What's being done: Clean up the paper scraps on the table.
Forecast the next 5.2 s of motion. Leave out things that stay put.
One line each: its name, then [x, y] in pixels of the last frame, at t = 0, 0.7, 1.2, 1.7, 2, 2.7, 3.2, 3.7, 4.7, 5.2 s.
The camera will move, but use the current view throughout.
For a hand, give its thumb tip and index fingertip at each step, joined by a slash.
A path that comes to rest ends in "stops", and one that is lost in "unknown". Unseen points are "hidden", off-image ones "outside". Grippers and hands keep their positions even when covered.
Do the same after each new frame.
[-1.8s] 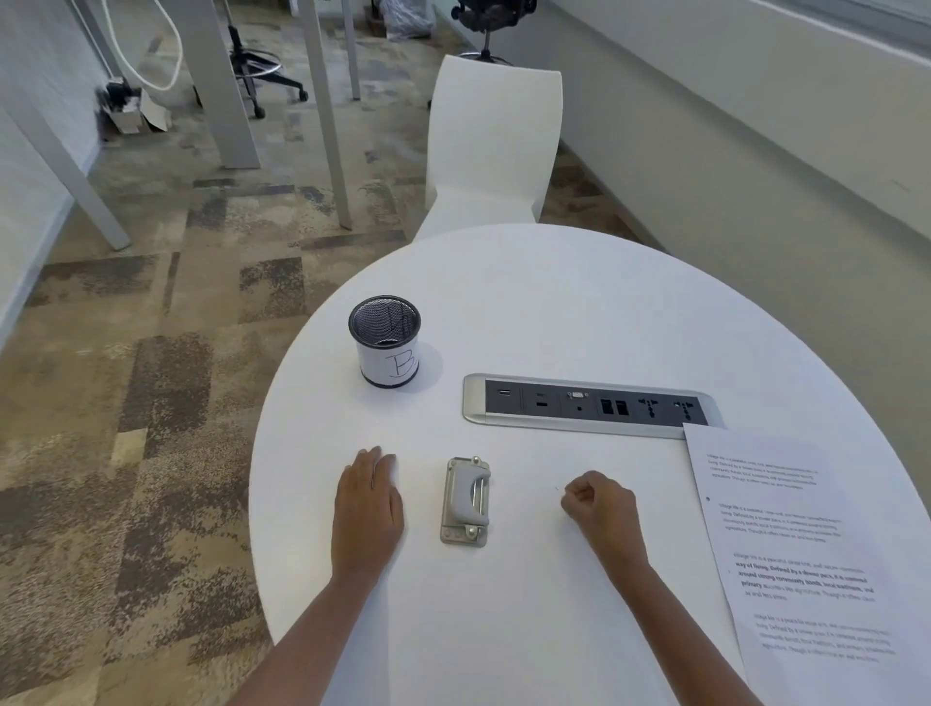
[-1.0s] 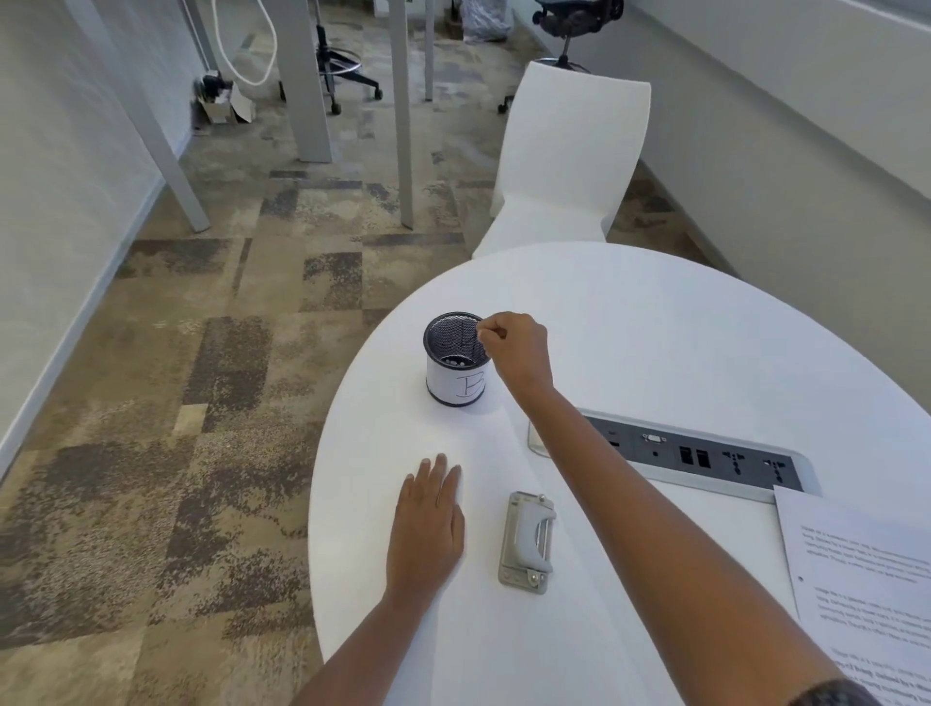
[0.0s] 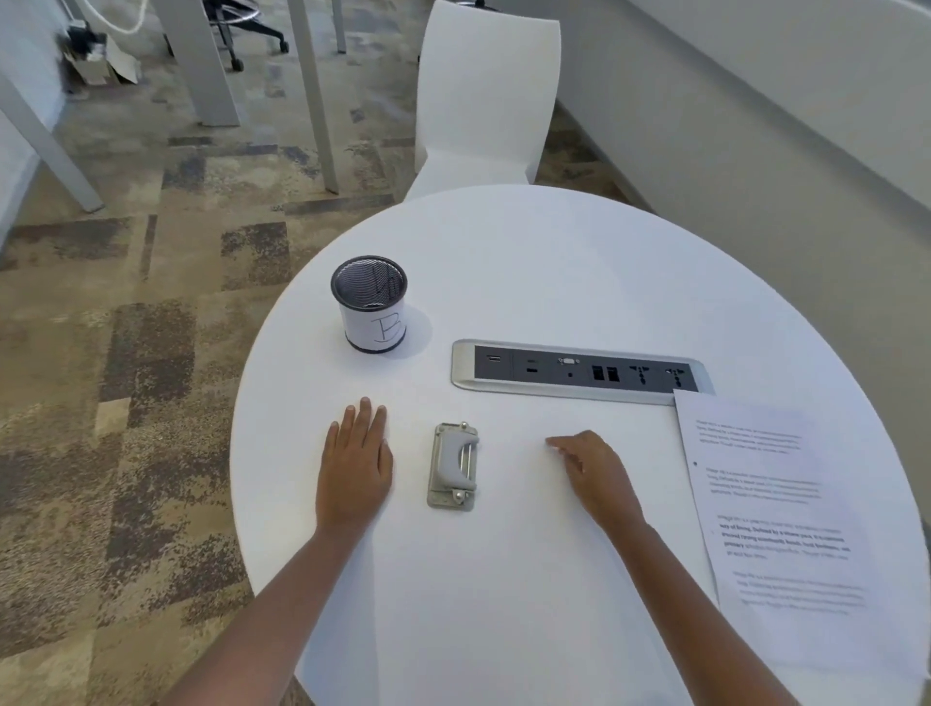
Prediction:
tiny white paper scrap: hidden hidden hidden hidden [600, 476] [435, 287] [367, 281] hidden hidden hidden
left hand: [378, 447]/[376, 425] [376, 456]/[373, 431] [374, 455]/[373, 432] [374, 455]/[373, 432] [374, 455]/[374, 434] [375, 444]/[376, 419] [376, 445]/[377, 418] [377, 443]/[378, 418] [380, 465]/[376, 438] [392, 494]/[383, 465]
right hand: [575, 454]/[551, 443] [606, 516]/[582, 487] [590, 523]/[591, 525] [603, 546]/[596, 537] [604, 480]/[613, 498] [430, 287]/[430, 291] [394, 263]/[391, 271] [400, 257]/[379, 260] [582, 442]/[561, 434] [595, 487]/[572, 461]

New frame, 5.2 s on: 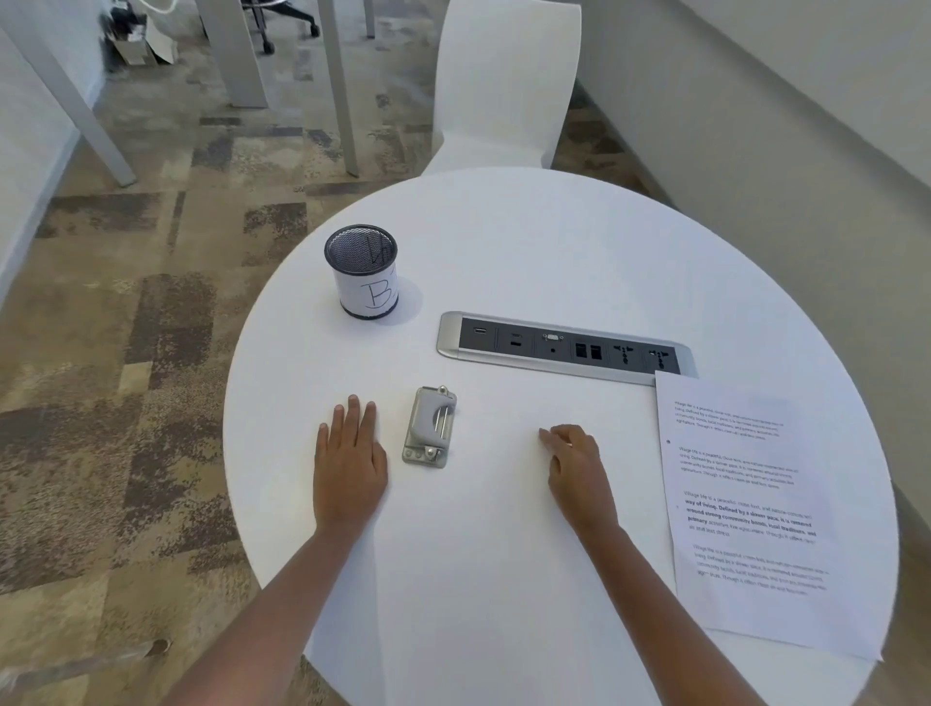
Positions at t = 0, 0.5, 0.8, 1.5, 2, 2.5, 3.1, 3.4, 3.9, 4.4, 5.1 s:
tiny white paper scrap: hidden hidden hidden hidden hidden hidden hidden hidden [526, 363] [378, 229] hidden
left hand: [370, 448]/[367, 423] [371, 453]/[367, 427] [373, 457]/[367, 430] [379, 479]/[373, 452] [379, 477]/[374, 451] [379, 476]/[375, 451] [382, 478]/[382, 453] [378, 470]/[385, 447] [356, 417]/[372, 394] [359, 410]/[375, 385] [362, 417]/[376, 391]
right hand: [566, 456]/[547, 431] [563, 477]/[538, 447] [559, 516]/[542, 488] [552, 531]/[541, 498] [542, 525]/[540, 503] [519, 527]/[533, 509] [513, 505]/[512, 506] [530, 496]/[527, 495] [525, 360]/[522, 363] [386, 235]/[383, 254] [479, 351]/[468, 349]

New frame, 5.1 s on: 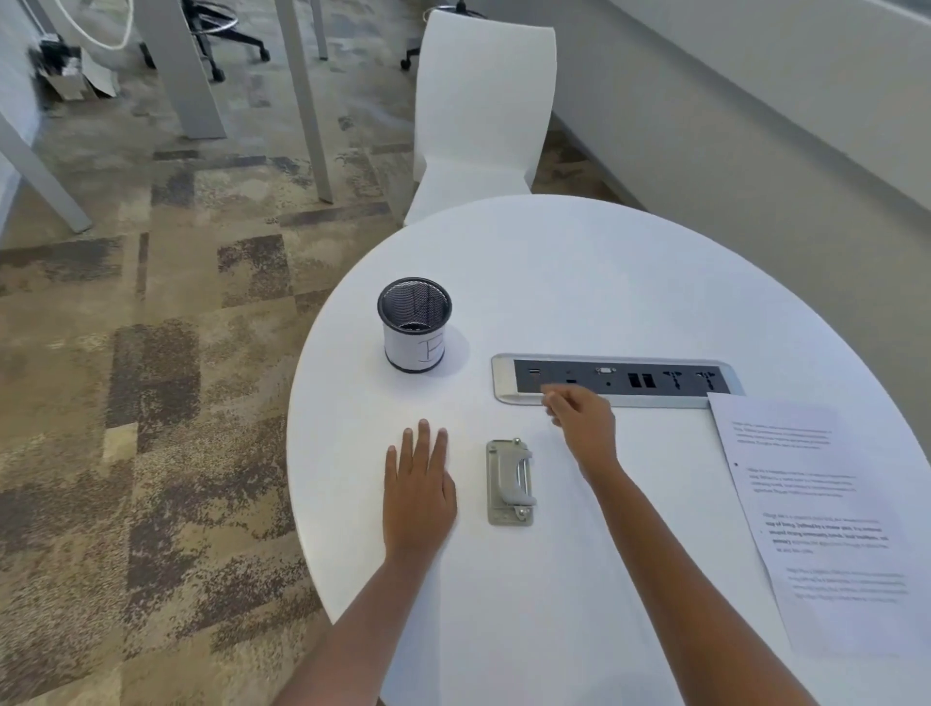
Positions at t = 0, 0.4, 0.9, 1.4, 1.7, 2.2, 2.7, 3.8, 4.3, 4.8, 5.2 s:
tiny white paper scrap: hidden hidden hidden hidden hidden [653, 476] [519, 348] hidden hidden hidden hidden
left hand: [436, 480]/[439, 448] [440, 490]/[437, 459] [451, 520]/[444, 486] [451, 519]/[443, 487] [452, 519]/[444, 487] [452, 518]/[444, 486] [449, 505]/[446, 470] stops
right hand: [551, 399]/[538, 397] [632, 522]/[604, 510] [625, 557]/[610, 551] [621, 552]/[620, 554] [622, 546]/[625, 550] [654, 474]/[655, 479] [516, 353]/[529, 368] [546, 421]/[546, 436] [628, 547]/[619, 544] [628, 551]/[627, 566] [626, 590]/[623, 565]

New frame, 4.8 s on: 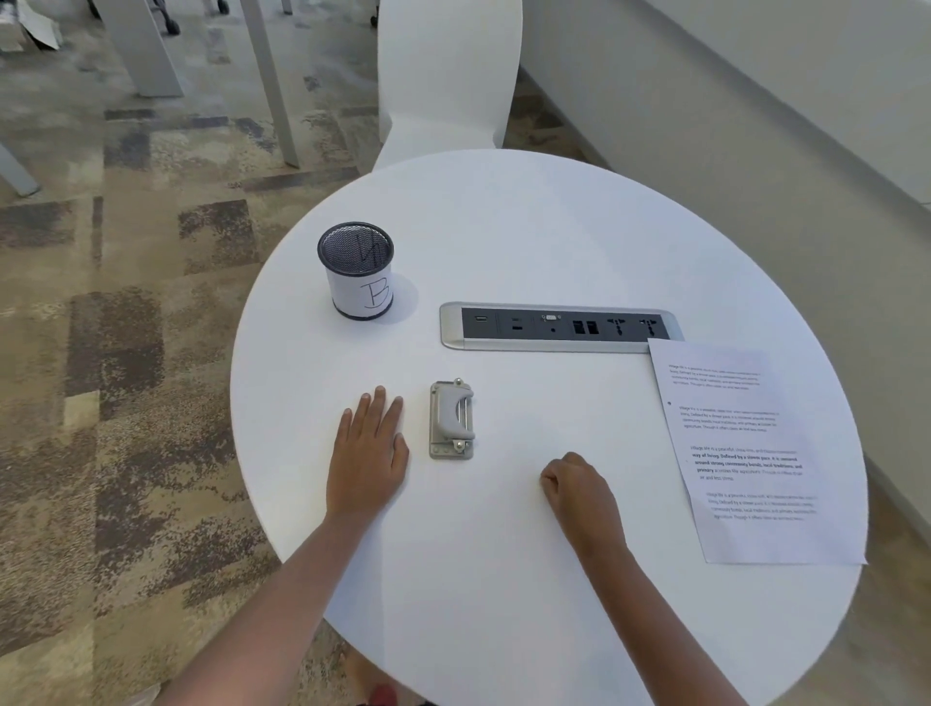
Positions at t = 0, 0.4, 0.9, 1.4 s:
tiny white paper scrap: hidden hidden [524, 382] [365, 229]
right hand: [560, 480]/[558, 492] [559, 515]/[552, 490] [526, 388]/[528, 404] [373, 225]/[372, 241]

